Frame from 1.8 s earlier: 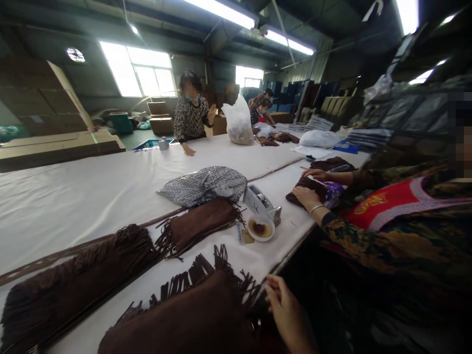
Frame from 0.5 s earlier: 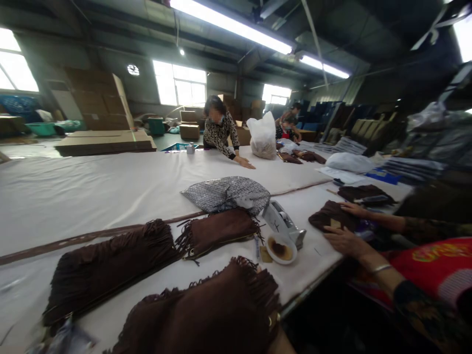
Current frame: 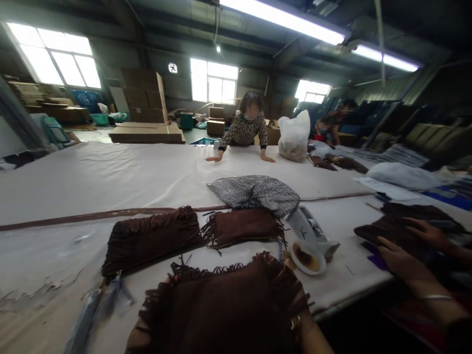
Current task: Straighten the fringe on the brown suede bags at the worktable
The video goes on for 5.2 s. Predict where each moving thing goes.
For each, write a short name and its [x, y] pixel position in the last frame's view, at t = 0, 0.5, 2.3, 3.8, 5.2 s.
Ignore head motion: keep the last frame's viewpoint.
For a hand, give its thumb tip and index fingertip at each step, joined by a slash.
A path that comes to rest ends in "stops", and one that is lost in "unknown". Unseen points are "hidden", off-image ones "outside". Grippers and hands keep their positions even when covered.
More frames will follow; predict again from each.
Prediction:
brown suede fringed bag: [224, 308] [226, 315] [224, 304] [221, 285] hidden

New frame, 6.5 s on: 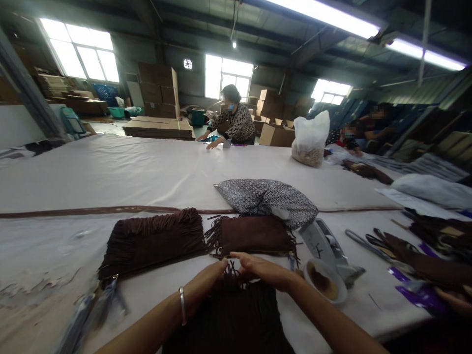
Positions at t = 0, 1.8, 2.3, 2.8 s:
brown suede fringed bag: [227, 322] [225, 315] [206, 296] [183, 273]
right hand: [242, 258]/[232, 256] [277, 312]/[268, 309] unknown

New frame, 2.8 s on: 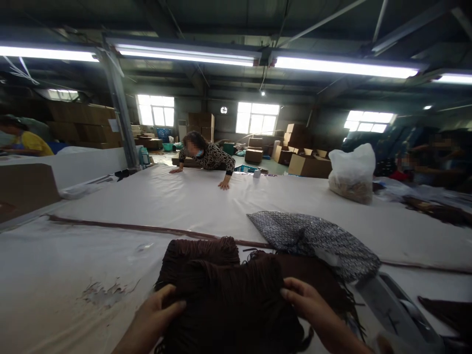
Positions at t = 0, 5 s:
brown suede fringed bag: [230, 305] [204, 269]
brown suede fringed bag: [313, 278] [311, 267]
left hand: [189, 299]/[190, 294] [269, 332]/[286, 340]
right hand: [281, 290]/[277, 291] [367, 317]/[360, 295]

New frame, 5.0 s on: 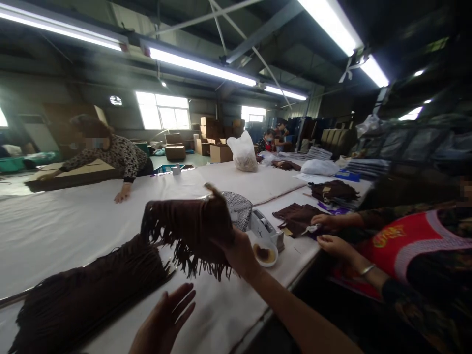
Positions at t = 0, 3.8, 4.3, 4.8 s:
brown suede fringed bag: [190, 228] hidden hidden [193, 342]

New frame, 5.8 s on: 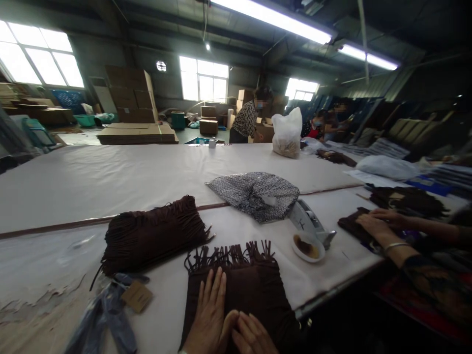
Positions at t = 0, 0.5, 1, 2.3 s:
brown suede fringed bag: [236, 298] [233, 293] [233, 288] [236, 279]
right hand: [240, 339]/[232, 330] [294, 258]/[290, 256] [267, 237]/[265, 248] [251, 239]/[235, 233]

